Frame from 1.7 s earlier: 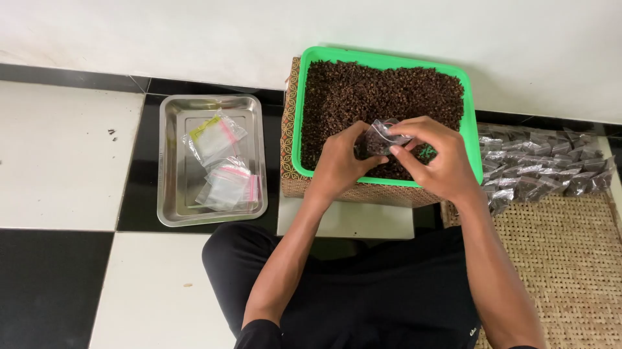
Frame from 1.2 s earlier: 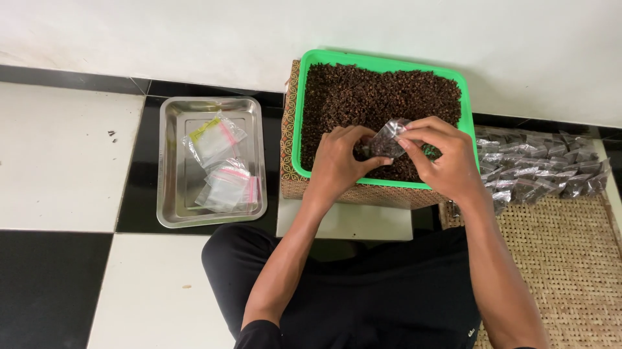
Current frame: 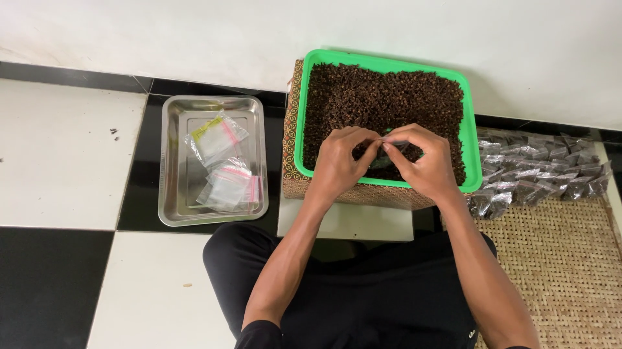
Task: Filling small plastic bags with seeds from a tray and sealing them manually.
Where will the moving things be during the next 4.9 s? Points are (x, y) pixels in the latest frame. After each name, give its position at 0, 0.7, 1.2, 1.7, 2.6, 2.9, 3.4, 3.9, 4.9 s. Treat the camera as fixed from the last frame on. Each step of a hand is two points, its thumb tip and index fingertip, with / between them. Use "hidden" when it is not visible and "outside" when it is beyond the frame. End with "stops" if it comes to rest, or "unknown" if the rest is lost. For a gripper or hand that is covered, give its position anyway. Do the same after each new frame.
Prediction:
small clear zip bag of seeds: (381, 153) (382, 153) (383, 155) (381, 156) (382, 154) (383, 157) (394, 159) (424, 184) (548, 236)
left hand: (381, 141)/(382, 140) (379, 143)/(380, 138) (381, 145)/(384, 141) (383, 145)/(383, 144) (378, 142)/(377, 142) (384, 145)/(384, 143) (387, 146)/(386, 145) (446, 205)/(439, 175) (565, 245)/(560, 227)
right hand: (385, 143)/(383, 141) (389, 145)/(387, 142) (388, 146)/(386, 146) (391, 148)/(388, 147) (397, 146)/(397, 143) (395, 148)/(395, 147) (407, 145)/(408, 146) (444, 164)/(433, 173) (542, 242)/(536, 237)

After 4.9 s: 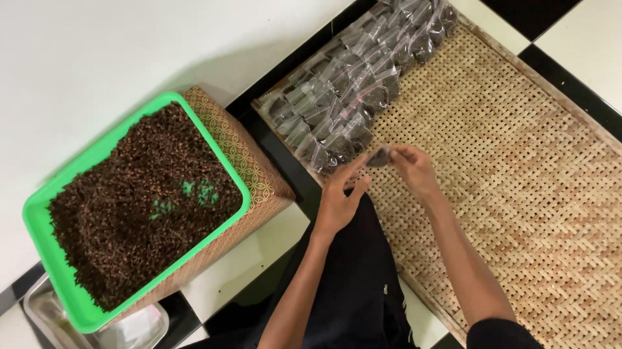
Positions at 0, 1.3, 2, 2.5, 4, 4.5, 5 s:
small clear zip bag: hidden hidden hidden (106, 336) outside outside (155, 336)
left hand: (369, 178)/(365, 155) (265, 271)/(269, 257) outside outside outside outside outside
right hand: (393, 154)/(388, 151) (319, 202)/(314, 192) outside (139, 307)/(127, 304) outside outside/(130, 348) (179, 330)/(178, 309)

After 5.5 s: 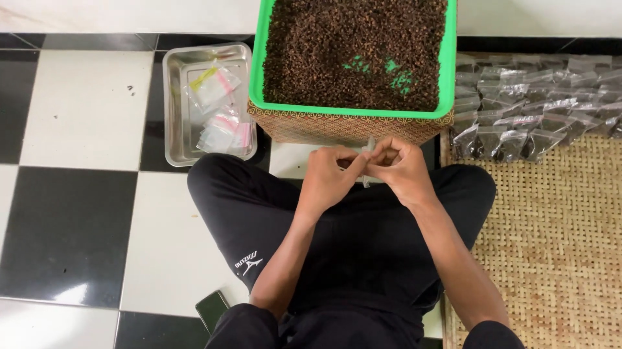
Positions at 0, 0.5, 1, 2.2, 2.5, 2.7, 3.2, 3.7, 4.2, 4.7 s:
small clear zip bag: (367, 162) (341, 163) (324, 155) (332, 143) (333, 143) (337, 126) (346, 105) (337, 99) (333, 103) (314, 97)
left hand: (365, 154)/(367, 166) (335, 157)/(342, 165) (317, 152)/(327, 159) (330, 149)/(327, 167) (325, 149)/(322, 166) (344, 137)/(336, 152) (357, 136)/(350, 61) (347, 112)/(341, 71) (346, 104)/(336, 78) (336, 104)/(322, 82)
right hand: (354, 169)/(369, 156) (339, 172)/(345, 156) (324, 163)/(329, 149) (337, 144)/(345, 164) (347, 147)/(357, 158) (361, 128)/(365, 121) (359, 93)/(354, 94) (345, 80)/(344, 83) (333, 95)/(335, 91) (309, 90)/(311, 79)

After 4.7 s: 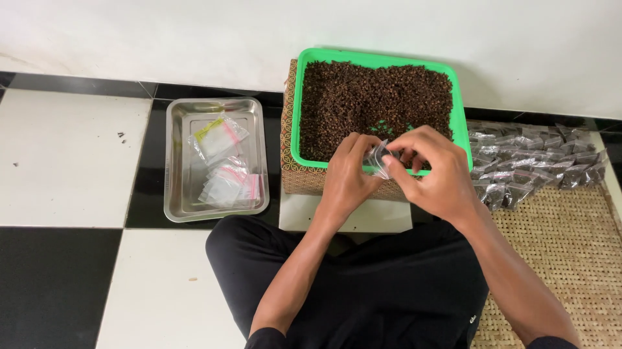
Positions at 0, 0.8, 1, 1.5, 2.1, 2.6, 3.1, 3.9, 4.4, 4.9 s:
small clear zip bag: (378, 162) (379, 160) (380, 159) (373, 156) (370, 146) (376, 127) (365, 129) (363, 127) (359, 126) (357, 125)
left hand: (390, 167)/(379, 148) (384, 168)/(382, 148) (382, 170)/(383, 142) (378, 164)/(379, 146) (395, 152)/(372, 143) (393, 131)/(376, 121) (377, 137)/(361, 128) (367, 134)/(353, 124) (363, 135)/(348, 122) (366, 131)/(349, 123)
right hand: (386, 158)/(389, 149) (376, 190)/(366, 157) (376, 185)/(372, 156) (373, 175)/(362, 175) (393, 156)/(408, 138) (384, 151)/(390, 136) (394, 106)/(386, 107) (414, 74)/(399, 86) (388, 83)/(381, 93) (388, 84)/(357, 86)

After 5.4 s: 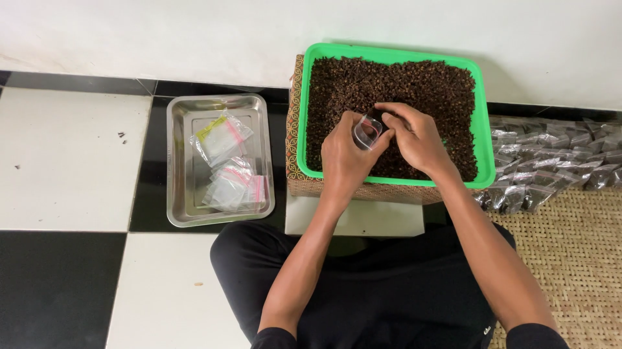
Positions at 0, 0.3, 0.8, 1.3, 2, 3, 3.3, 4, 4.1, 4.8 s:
left hand: (394, 135)/(368, 130) (381, 128)/(362, 124) (384, 132)/(367, 129) (383, 139)/(367, 137) (376, 138)/(363, 131) (376, 126)/(365, 131) (376, 126)/(364, 132) (377, 135)/(364, 131) stops
right hand: (388, 114)/(376, 103) (363, 160)/(363, 121) (376, 140)/(378, 142) (419, 81)/(412, 92) (414, 74)/(399, 94) (382, 118)/(377, 101) (377, 136)/(366, 101) (391, 102)/(383, 98) (385, 106)/(376, 103) (392, 125)/(380, 109)

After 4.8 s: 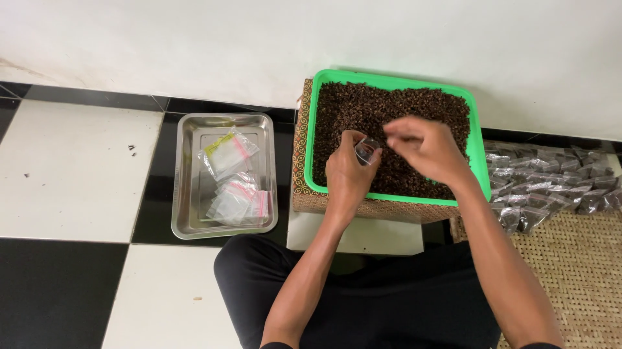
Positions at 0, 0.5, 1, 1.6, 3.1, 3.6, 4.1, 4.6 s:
small clear zip bag: (366, 150) (367, 151) (371, 154) (369, 153) (384, 153) (388, 151) (388, 150) (381, 148)
left hand: (379, 152)/(365, 142) (386, 156)/(370, 151) (387, 162)/(373, 151) (380, 159)/(369, 150) (391, 167)/(383, 147) (396, 174)/(381, 159) (397, 179)/(381, 149) (385, 164)/(368, 153)
right hand: (394, 144)/(383, 130) (405, 179)/(404, 162) (409, 147)/(403, 137) (387, 144)/(372, 129) (403, 156)/(403, 163) (405, 142)/(404, 151) (403, 140)/(403, 147) (414, 133)/(411, 138)

